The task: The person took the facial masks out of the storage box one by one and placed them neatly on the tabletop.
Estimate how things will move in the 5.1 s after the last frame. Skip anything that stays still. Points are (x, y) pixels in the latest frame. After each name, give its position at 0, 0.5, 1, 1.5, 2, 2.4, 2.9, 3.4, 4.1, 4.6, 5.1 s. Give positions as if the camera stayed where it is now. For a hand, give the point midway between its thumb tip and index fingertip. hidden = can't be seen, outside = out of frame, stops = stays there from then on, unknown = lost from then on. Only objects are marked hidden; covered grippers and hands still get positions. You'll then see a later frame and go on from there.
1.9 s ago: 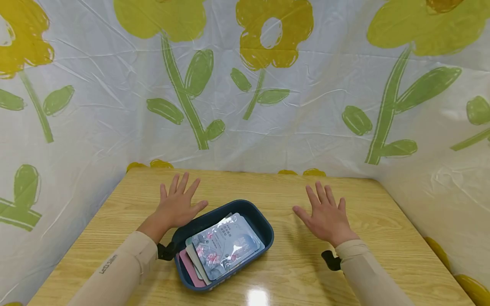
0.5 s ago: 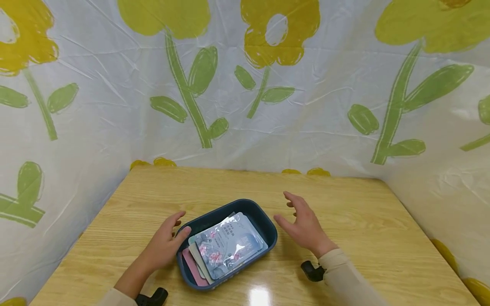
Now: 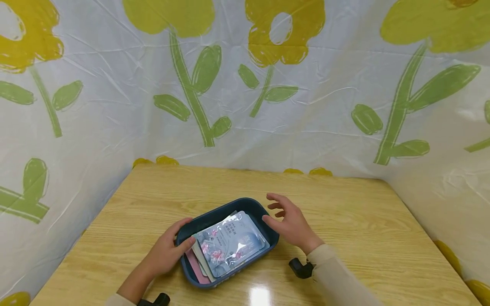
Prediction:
blue mask packet with pink flowers: (231, 244) (231, 244) (231, 244) (229, 243) (228, 243) (228, 244) (227, 245) (219, 250) stops
right hand: (273, 206) (256, 214) (249, 220) (248, 220) (246, 218) (246, 217) (245, 220) (239, 225) (239, 225) (237, 231) (239, 239)

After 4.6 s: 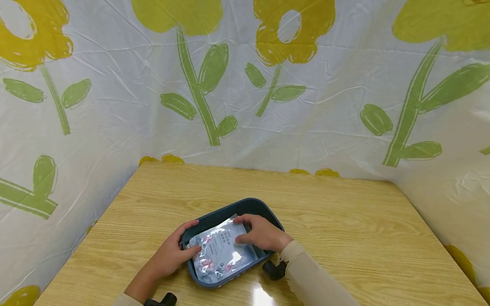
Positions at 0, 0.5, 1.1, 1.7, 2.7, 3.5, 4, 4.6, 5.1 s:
dark blue plastic storage box: (232, 242) (232, 243) (233, 244) (233, 243) (225, 240) (215, 238) stops
blue mask packet with pink flowers: (222, 249) (222, 249) (223, 251) (223, 249) (240, 228) (273, 208) (284, 202) (283, 197) (280, 198)
left hand: (209, 233) (209, 234) (209, 233) (208, 233) (199, 230) (188, 229) stops
right hand: (242, 231) (244, 239) (242, 232) (237, 237) (258, 218) (291, 200) (304, 194) (302, 191) (300, 193)

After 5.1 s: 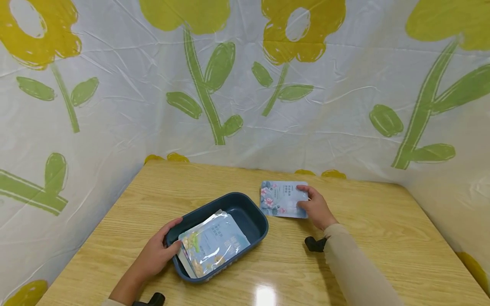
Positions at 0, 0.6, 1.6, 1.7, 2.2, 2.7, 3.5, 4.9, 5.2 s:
blue mask packet with pink flowers: (285, 199) (281, 196) (278, 189) (278, 189) (273, 191) stops
right hand: (306, 195) (303, 194) (301, 189) (302, 189) (299, 184) (269, 189) (237, 215) (231, 220) (228, 224)

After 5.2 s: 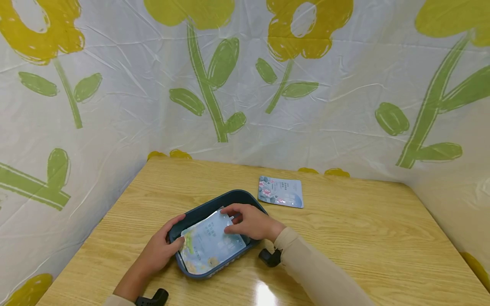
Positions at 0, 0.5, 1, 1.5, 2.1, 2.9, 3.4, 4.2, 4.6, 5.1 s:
light blue mask packet with yellow flowers: (214, 242) (213, 243) (215, 239) (231, 220) (262, 199) (300, 192) (319, 192) (328, 195) stops
right hand: (230, 222) (230, 233) (233, 227) (254, 212) (287, 195) (326, 189) (345, 190) (355, 193) stops

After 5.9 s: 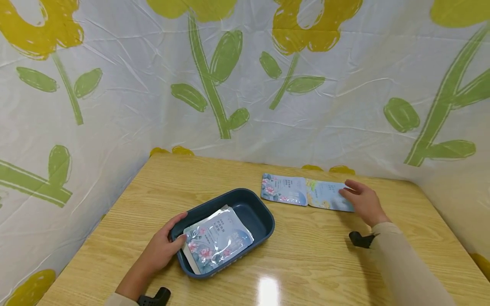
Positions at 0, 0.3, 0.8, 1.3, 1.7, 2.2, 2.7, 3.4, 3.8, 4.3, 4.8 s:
right hand: (351, 185) (338, 184) (312, 188) (277, 198) (254, 206) (240, 213) (239, 214) (239, 214) (237, 219) (236, 225) (235, 233)

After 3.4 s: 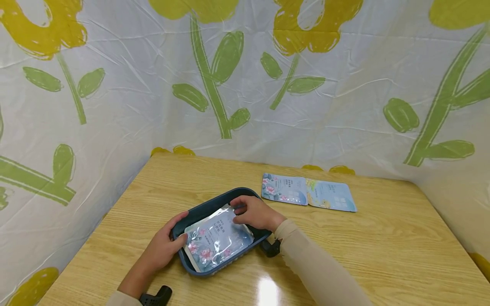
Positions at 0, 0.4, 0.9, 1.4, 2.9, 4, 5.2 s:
dark blue plastic storage box: (224, 232) (224, 232) (224, 232) (225, 232) (223, 237) (210, 230) (208, 229)
blue mask packet with pink flowers: (220, 239) (218, 240) (218, 241) (218, 241) (228, 218) (291, 207) (285, 218)
left hand: (196, 223) (196, 223) (196, 223) (197, 223) (196, 223) (183, 223) (180, 224)
right hand: (239, 213) (238, 218) (237, 224) (236, 232) (247, 206) (310, 201) (304, 215)

